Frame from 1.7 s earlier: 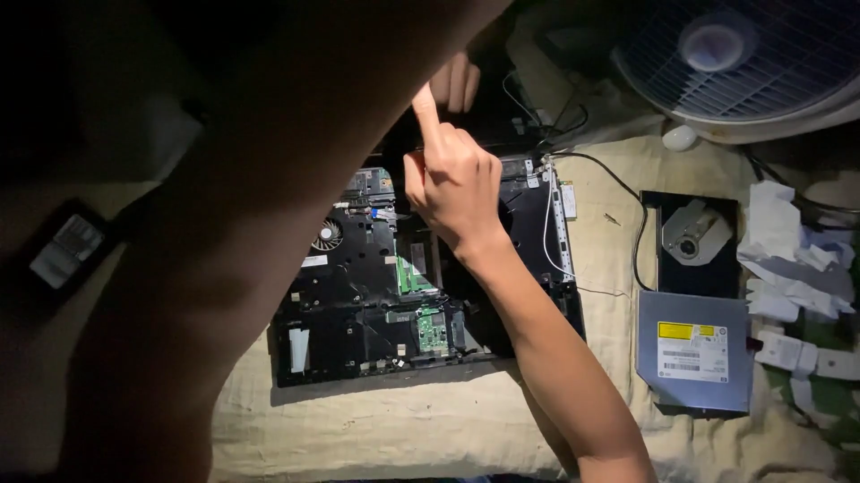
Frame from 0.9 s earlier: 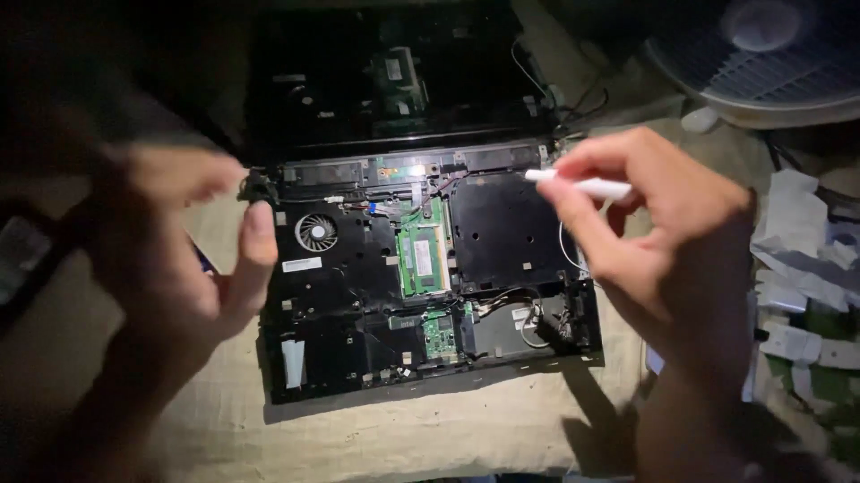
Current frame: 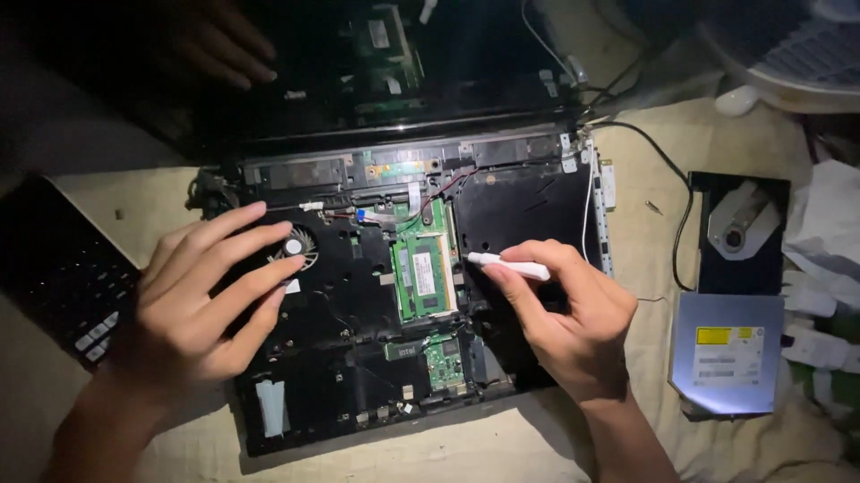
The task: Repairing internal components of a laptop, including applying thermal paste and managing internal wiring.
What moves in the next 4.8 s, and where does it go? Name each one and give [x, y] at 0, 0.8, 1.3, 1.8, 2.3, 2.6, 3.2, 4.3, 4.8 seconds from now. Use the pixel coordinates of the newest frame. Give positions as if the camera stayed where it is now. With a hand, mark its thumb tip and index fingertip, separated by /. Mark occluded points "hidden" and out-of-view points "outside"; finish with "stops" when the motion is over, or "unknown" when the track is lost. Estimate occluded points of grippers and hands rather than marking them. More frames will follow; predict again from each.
white-handled precision screwdriver: [508, 266] [377, 357] [348, 343] [342, 344] [335, 345] [332, 346] [332, 344] hidden hidden
left hand: [279, 280]/[298, 261] [268, 275]/[280, 259] [267, 272]/[281, 255] [266, 273]/[280, 255] [268, 271]/[280, 253] [266, 270]/[280, 252] stops
right hand: [493, 268]/[509, 259] [366, 374]/[382, 356] [354, 344]/[357, 335] [330, 356]/[301, 335] [329, 351]/[311, 332] [324, 360]/[320, 319] [324, 358]/[345, 345] [337, 359]/[334, 359] [326, 368]/[329, 343]

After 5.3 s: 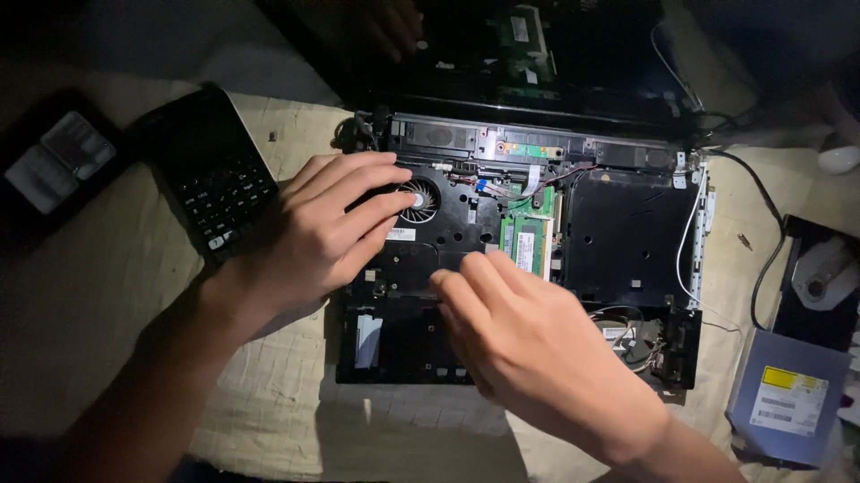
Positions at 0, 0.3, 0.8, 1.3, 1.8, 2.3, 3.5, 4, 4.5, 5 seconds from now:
left hand: [392, 210]/[414, 197] [390, 212]/[412, 196] [390, 214]/[413, 196] [391, 213]/[412, 196] [390, 216]/[409, 196] [388, 217]/[409, 196] [357, 210]/[407, 195] [362, 211]/[411, 191] [364, 226]/[409, 192] [368, 215]/[409, 191]
right hand: [448, 310]/[444, 288] [473, 303]/[434, 282] [450, 305]/[459, 298] [456, 299]/[446, 285] [415, 310]/[404, 286] [403, 297]/[399, 277] [392, 312]/[357, 284] [393, 310]/[357, 281] [379, 289]/[383, 274] [390, 305]/[384, 306]

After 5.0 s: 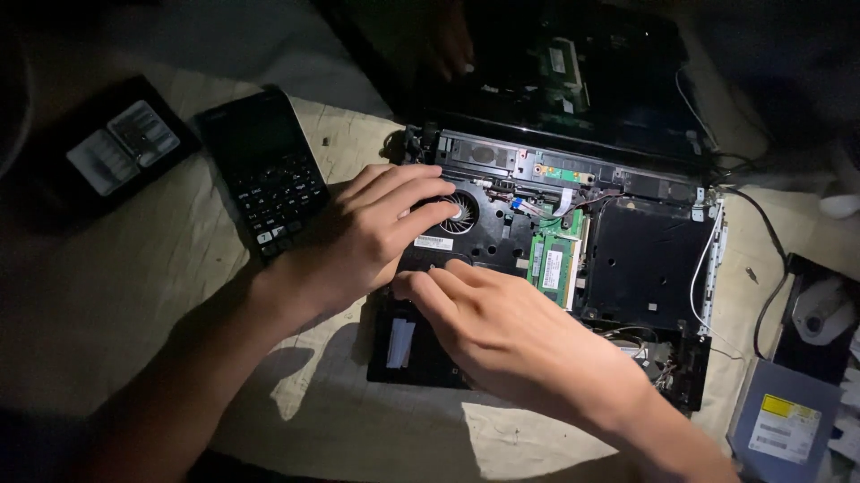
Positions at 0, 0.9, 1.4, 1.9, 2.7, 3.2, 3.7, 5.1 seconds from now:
right hand: [432, 310]/[425, 310] [417, 317]/[423, 278] [444, 317]/[429, 317] [436, 318]/[401, 285] [435, 297]/[424, 294] [429, 304]/[417, 295] [431, 316]/[414, 297] [436, 298]/[429, 290]

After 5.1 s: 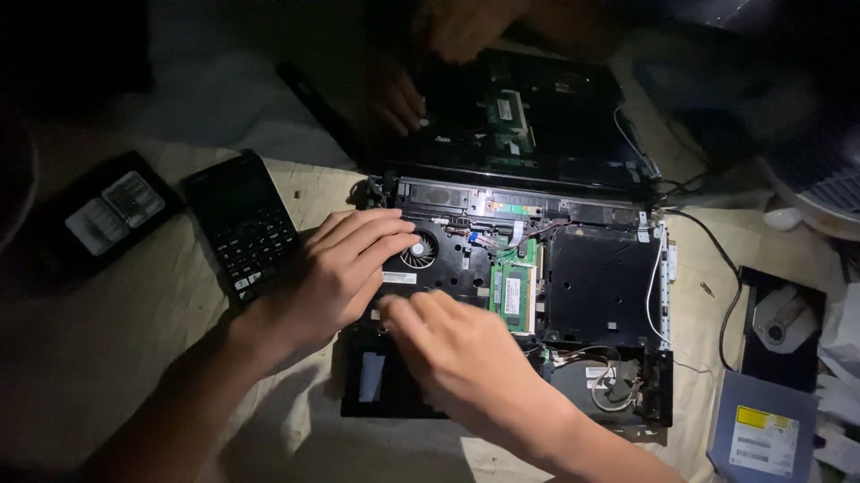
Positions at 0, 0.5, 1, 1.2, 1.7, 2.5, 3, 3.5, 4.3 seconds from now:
left hand: [375, 260]/[414, 240] [376, 259]/[416, 237] [382, 260]/[416, 239] [379, 257]/[415, 239] [384, 260]/[415, 240] [382, 256]/[413, 235] [389, 282]/[413, 245] [400, 312]/[410, 283] [403, 306]/[408, 300]
right hand: [402, 329]/[394, 321] [411, 323]/[401, 296] [409, 306]/[409, 291] [399, 303]/[418, 308] [410, 318]/[405, 310] [397, 312]/[408, 307] [402, 286]/[410, 299] [404, 309]/[385, 306] [377, 318]/[431, 354]

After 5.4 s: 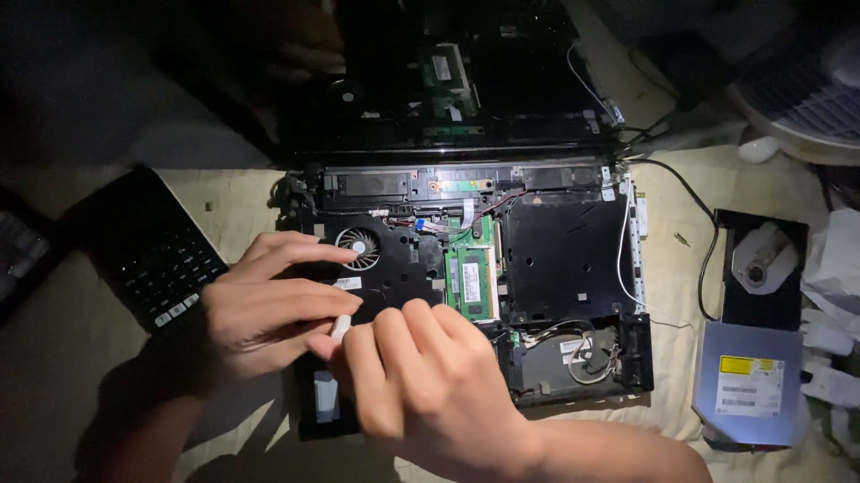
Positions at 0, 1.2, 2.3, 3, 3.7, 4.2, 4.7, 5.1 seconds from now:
left hand: [335, 340]/[351, 314] [340, 330]/[364, 303] [339, 329]/[368, 296] [344, 317]/[359, 293] [351, 325]/[360, 298] [354, 329]/[362, 297] [351, 328]/[364, 299] [359, 328]/[358, 302]
right hand: [324, 340]/[381, 380] [334, 352]/[339, 353] [340, 339]/[349, 337] [335, 337]/[358, 337] [328, 360]/[355, 355] [350, 356]/[371, 348] [344, 357]/[373, 353] [353, 328]/[385, 329]

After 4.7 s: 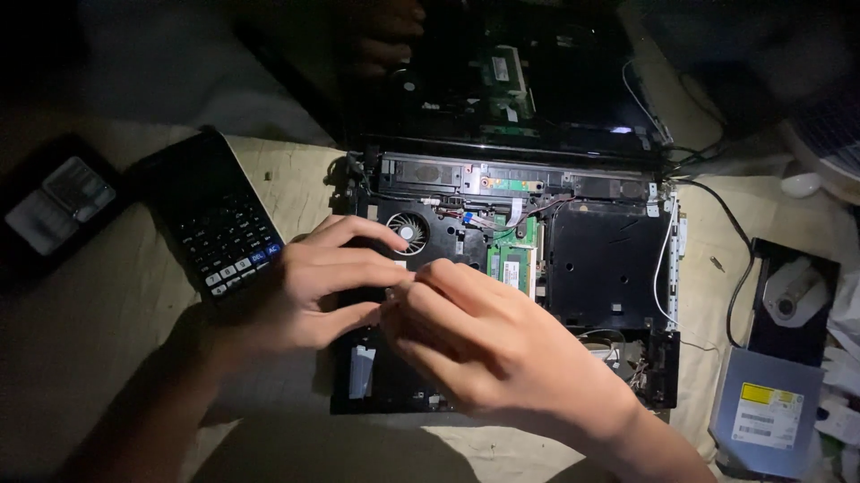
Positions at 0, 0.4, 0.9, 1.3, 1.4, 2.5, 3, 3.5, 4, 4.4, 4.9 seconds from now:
white-handled precision screwdriver: hidden hidden [390, 303] [389, 306] [388, 307] [382, 295] [332, 249] [412, 331] [389, 310] [382, 303] [386, 303]
left hand: [394, 312]/[409, 285] [401, 312]/[405, 287] [395, 310]/[393, 295] [398, 301]/[386, 293] [398, 302]/[391, 294] [417, 315]/[411, 295] [369, 273]/[359, 248] [436, 347]/[435, 328] [415, 323]/[414, 300] [409, 314]/[405, 294] [415, 314]/[409, 293]
right hand: [397, 336]/[422, 336] [403, 311]/[433, 315] [378, 315]/[421, 319] [372, 340]/[375, 284] [374, 322]/[432, 330] unknown

